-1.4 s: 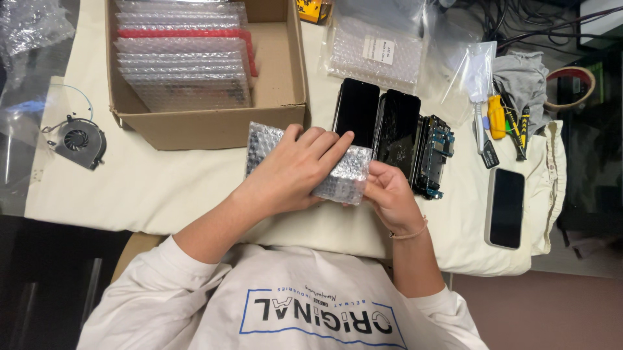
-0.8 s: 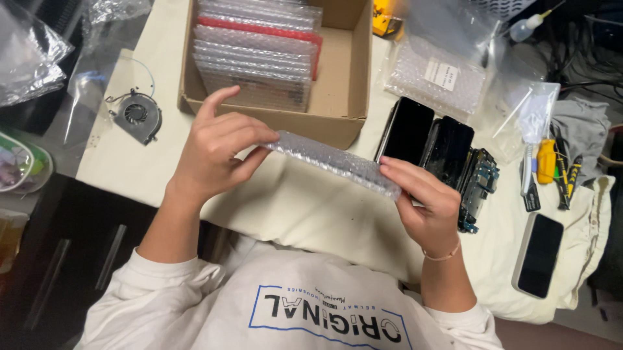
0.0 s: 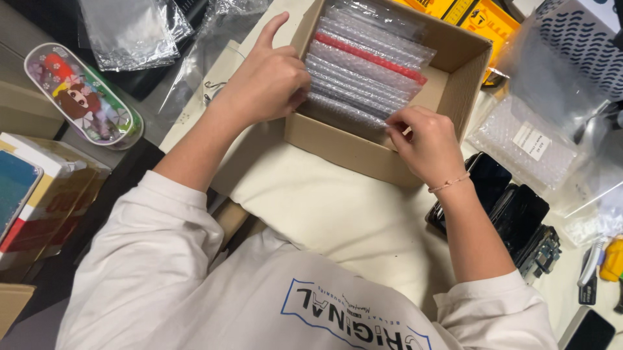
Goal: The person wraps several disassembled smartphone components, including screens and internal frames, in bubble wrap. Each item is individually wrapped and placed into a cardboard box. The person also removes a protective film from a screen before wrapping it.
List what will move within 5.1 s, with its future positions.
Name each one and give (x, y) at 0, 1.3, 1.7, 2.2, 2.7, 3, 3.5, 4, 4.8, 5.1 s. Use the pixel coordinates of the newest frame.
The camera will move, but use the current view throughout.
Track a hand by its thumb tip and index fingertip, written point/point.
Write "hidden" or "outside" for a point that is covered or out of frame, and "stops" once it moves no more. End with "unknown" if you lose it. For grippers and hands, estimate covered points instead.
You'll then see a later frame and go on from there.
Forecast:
bubble wrap pouch with large white label: (526, 141) (526, 141) (526, 141) (528, 146) (542, 157) (548, 215) (441, 247) (434, 235) (432, 222) (434, 220)
cracked phone screen with silver back: (521, 219) (521, 219) (521, 219) (521, 219) (521, 219) (521, 219) (521, 219) (521, 219) (514, 236) (513, 242)
left hand: (295, 88)/(293, 96) (315, 87)/(318, 65) (464, 196)/(490, 193) (496, 159)/(498, 120) (527, 141)/(522, 126) (504, 205)/(523, 200) (434, 286)/(508, 250) (421, 268)/(476, 226) (422, 254)/(470, 218) (424, 254)/(473, 212)
right hand: (392, 130)/(390, 128) (407, 136)/(416, 123) (480, 202)/(488, 193) (545, 187)/(557, 186) (566, 193)/(571, 191) (579, 258)/(567, 256) (469, 278)/(466, 279) (500, 283)/(514, 273) (462, 258)/(490, 252) (486, 281)/(488, 268)

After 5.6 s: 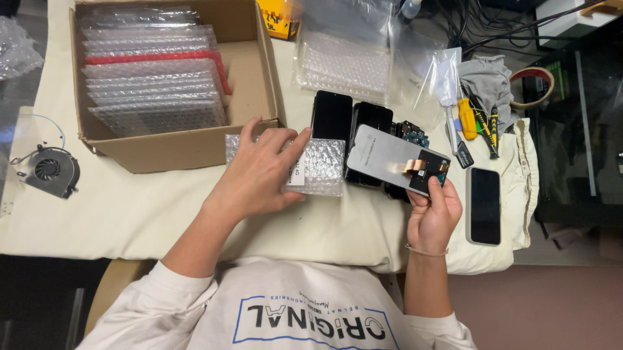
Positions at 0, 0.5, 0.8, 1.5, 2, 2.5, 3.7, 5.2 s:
bubble wrap pouch with large white label: (286, 164) (285, 164) (291, 169) (295, 180) (297, 202) (307, 212) (314, 198) (319, 186)
cracked phone screen with silver back: (398, 161) (386, 176) (370, 180) (368, 171) (363, 172) (365, 162) (347, 173) hidden
left hand: (300, 200)/(308, 132) (300, 201)/(309, 130) (303, 203)/(323, 137) (348, 191)/(329, 150) (336, 185)/(332, 179) (332, 178)/(332, 181) (334, 170)/(343, 149) (297, 197)/(301, 189)
right hand: (433, 178)/(431, 175) (420, 183)/(419, 176) (399, 186)/(405, 170) (367, 174)/(401, 168) (366, 172)/(409, 161) (350, 174)/(374, 154) (380, 173)/(390, 157) (349, 185)/(350, 188)

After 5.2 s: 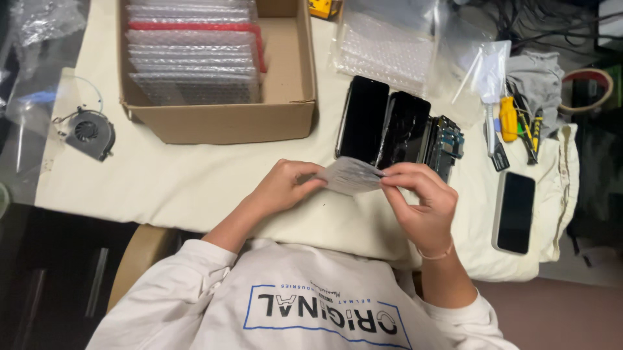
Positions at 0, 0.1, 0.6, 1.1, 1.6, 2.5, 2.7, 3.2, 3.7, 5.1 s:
bubble wrap pouch with large white label: (349, 176) (348, 172) (236, 90) (233, 107) (237, 106) (196, 91) stops
clear bubble wrap pouch: (386, 52) (386, 52) (386, 52) (386, 52) (386, 52) (386, 52) (386, 52) (395, 49) (409, 76) (324, 163)
left hand: (324, 185)/(330, 177) (311, 173)/(318, 168) (174, 74)/(173, 79) (182, 101)/(180, 97) (180, 100)/(189, 96) (241, 82)/(243, 74) (356, 95)/(373, 57) (371, 47)/(353, 28) (388, 105)/(373, 71) (317, 192)/(337, 140)
right hand: (382, 177)/(384, 181) (391, 177)/(409, 164) (278, 87)/(268, 78) (259, 105)/(261, 99) (261, 99)/(262, 95) (304, 102)/(296, 92) (407, 79)/(409, 67) (427, 61)/(428, 66) (449, 88)/(442, 103) (390, 175)/(391, 159)

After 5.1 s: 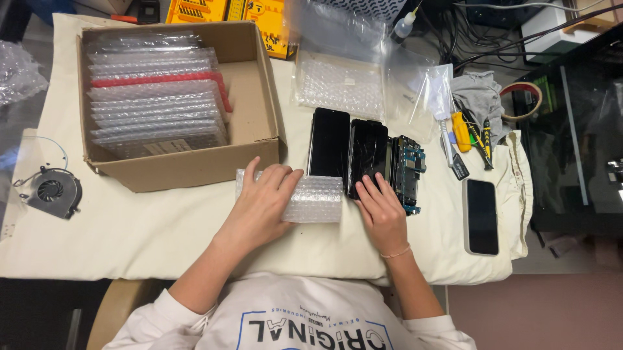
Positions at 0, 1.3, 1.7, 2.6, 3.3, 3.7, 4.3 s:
clear bubble wrap pouch: (290, 196) (282, 185) (287, 189) (300, 193) (305, 195) (311, 191) (229, 165)
cracked phone screen with dark gray back: (368, 158) (387, 189) (374, 193) (358, 200) hidden hidden hidden
left hand: (287, 225)/(300, 174) (287, 217)/(291, 153) (291, 224)/(296, 154) (300, 226)/(311, 158) (306, 229)/(318, 161) (297, 207)/(330, 162) (187, 173)/(186, 171)
right hand: (356, 199)/(354, 184) (428, 191)/(434, 175) (416, 189)/(420, 172) (374, 200)/(374, 179) (351, 201)/(360, 185) (346, 200)/(351, 182) (276, 152)/(277, 158)

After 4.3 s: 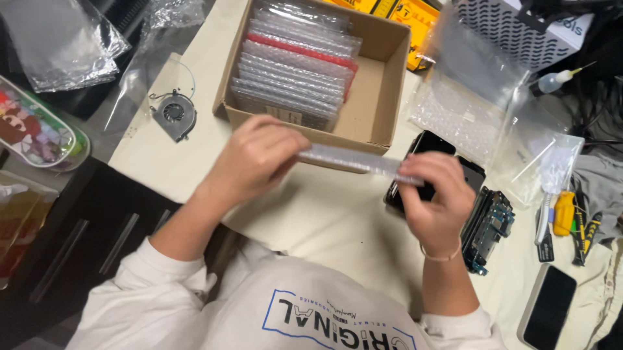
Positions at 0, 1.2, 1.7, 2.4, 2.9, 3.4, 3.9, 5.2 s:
clear bubble wrap pouch: (350, 160) (290, 115) stops
bubble wrap pouch with small sticker: (456, 117) (456, 117) (456, 117) (454, 109) (467, 119) (412, 222) (388, 219) (414, 199)
blue-green phone circuit board: (497, 217) (497, 217) (497, 217) (497, 217) (497, 217) (497, 217) (500, 217) (472, 227)
left hand: (305, 152)/(306, 149) (236, 90)/(237, 102) (239, 100)/(237, 93) (410, 244)/(421, 234) (422, 231)/(433, 210) (400, 263)/(443, 198) (379, 269)/(408, 194) (411, 233)/(453, 184)
right hand: (397, 166)/(400, 173) (329, 129)/(328, 130) (329, 122)/(331, 116) (456, 141)/(461, 124) (479, 145)/(478, 139) (412, 254)/(409, 256) (473, 270)/(459, 280) (534, 302)/(532, 297)

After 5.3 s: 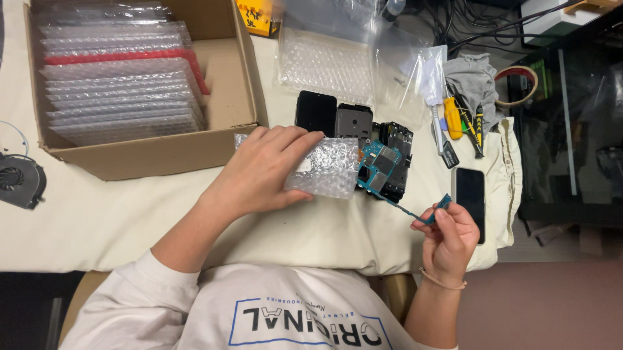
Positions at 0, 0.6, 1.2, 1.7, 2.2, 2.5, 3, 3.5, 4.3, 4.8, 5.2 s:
bubble wrap pouch with small sticker: (297, 165) (298, 165) (315, 181) (279, 180) (182, 135) (121, 119) (148, 135) (150, 135) (130, 138) stops
blue-green phone circuit board: (380, 166) (359, 177) hidden hidden hidden hidden hidden hidden hidden hidden hidden
clear bubble wrap pouch: (324, 64) (324, 64) (324, 64) (324, 64) (324, 64) (324, 64) (324, 64) (324, 64) (324, 64) (332, 67) (352, 88)
left hand: (308, 200)/(320, 136) (305, 201)/(322, 132) (316, 215)/(343, 159) (288, 209)/(309, 149) (149, 158)/(140, 120) (72, 134)/(63, 125) (104, 136)/(103, 136) (101, 138)/(105, 139) (323, 107)/(334, 104) (320, 90)/(324, 85) (359, 130)/(359, 60)
right hand: (441, 211)/(440, 207) (430, 211)/(428, 207) (357, 203)/(361, 194) (359, 173)/(361, 154) (239, 124)/(233, 124) (182, 109)/(176, 105) (200, 134)/(196, 132) (188, 139)/(191, 140) (358, 122)/(352, 115) (362, 92)/(361, 94) (387, 106)/(387, 99)

